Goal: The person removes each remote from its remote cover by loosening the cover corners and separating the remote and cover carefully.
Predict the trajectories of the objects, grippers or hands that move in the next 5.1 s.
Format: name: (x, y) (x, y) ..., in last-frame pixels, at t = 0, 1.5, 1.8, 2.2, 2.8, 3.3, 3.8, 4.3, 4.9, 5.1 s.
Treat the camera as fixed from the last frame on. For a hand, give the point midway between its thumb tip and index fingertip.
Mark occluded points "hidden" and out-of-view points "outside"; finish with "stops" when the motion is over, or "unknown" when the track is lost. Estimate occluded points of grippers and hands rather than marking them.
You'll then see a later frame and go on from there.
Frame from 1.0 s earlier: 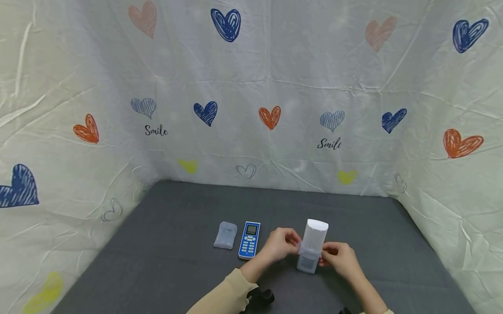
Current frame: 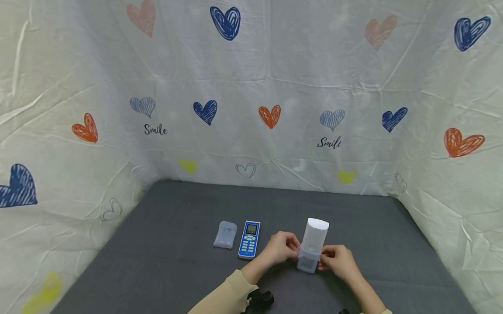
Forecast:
right hand: (300, 252) (300, 259) (300, 257) (299, 256) (304, 240) (310, 228) (311, 220) (304, 223) stops

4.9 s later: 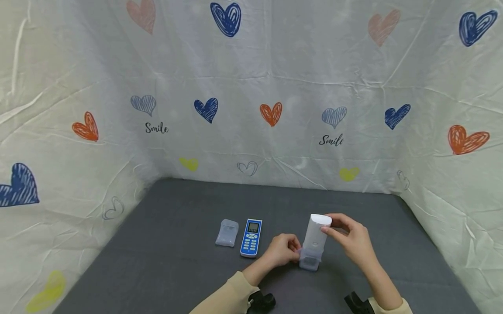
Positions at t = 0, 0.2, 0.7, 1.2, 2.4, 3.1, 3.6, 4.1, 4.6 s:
white remote control: (315, 241) (316, 239) (319, 235) (322, 234) (322, 233) (326, 232) (327, 230) (326, 235) (330, 232)
translucent remote cover: (310, 259) (310, 256) (310, 253) (313, 253) (310, 251) (312, 246) (311, 243) (311, 243) (309, 235)
left hand: (282, 250) (282, 249) (283, 246) (285, 247) (281, 247) (284, 242) (285, 239) (285, 235) (285, 228)
right hand: (306, 220) (307, 218) (316, 215) (318, 212) (321, 213) (327, 215) (329, 213) (328, 217) (335, 222)

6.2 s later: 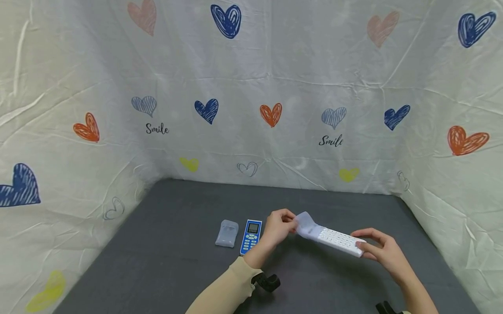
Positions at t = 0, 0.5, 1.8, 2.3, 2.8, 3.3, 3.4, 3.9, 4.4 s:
translucent remote cover: (308, 228) (306, 225) (304, 221) (304, 221) (301, 220) stops
left hand: (282, 219) (279, 217) (275, 209) (275, 209) (273, 208) stops
right hand: (336, 235) (333, 241) (329, 249) (331, 250) unknown

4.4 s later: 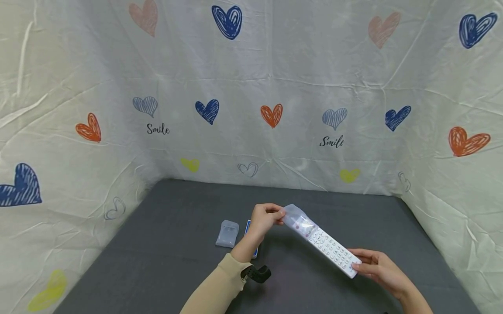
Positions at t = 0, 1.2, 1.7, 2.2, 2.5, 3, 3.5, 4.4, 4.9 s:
left hand: (270, 209) (266, 208) (266, 207) (265, 206) (265, 206) (264, 206) (263, 206) stops

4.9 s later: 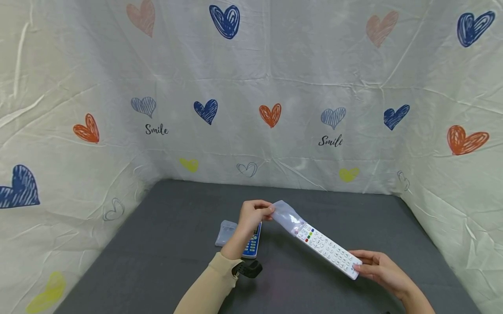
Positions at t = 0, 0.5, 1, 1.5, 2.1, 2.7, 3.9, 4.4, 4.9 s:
white remote control: (327, 248) (328, 249) (328, 249) (330, 253) (339, 248) (334, 244) (324, 247) stops
translucent remote cover: (288, 217) (289, 217) (288, 216) (280, 212) (280, 222) (283, 231) (294, 242) stops
left hand: (259, 205) (259, 205) (259, 204) (252, 202) (255, 207) (265, 214) (278, 223) (275, 226) (274, 227)
right hand: (331, 255) (333, 255) (333, 255) (335, 256) (338, 257) (326, 257) (312, 261) stops

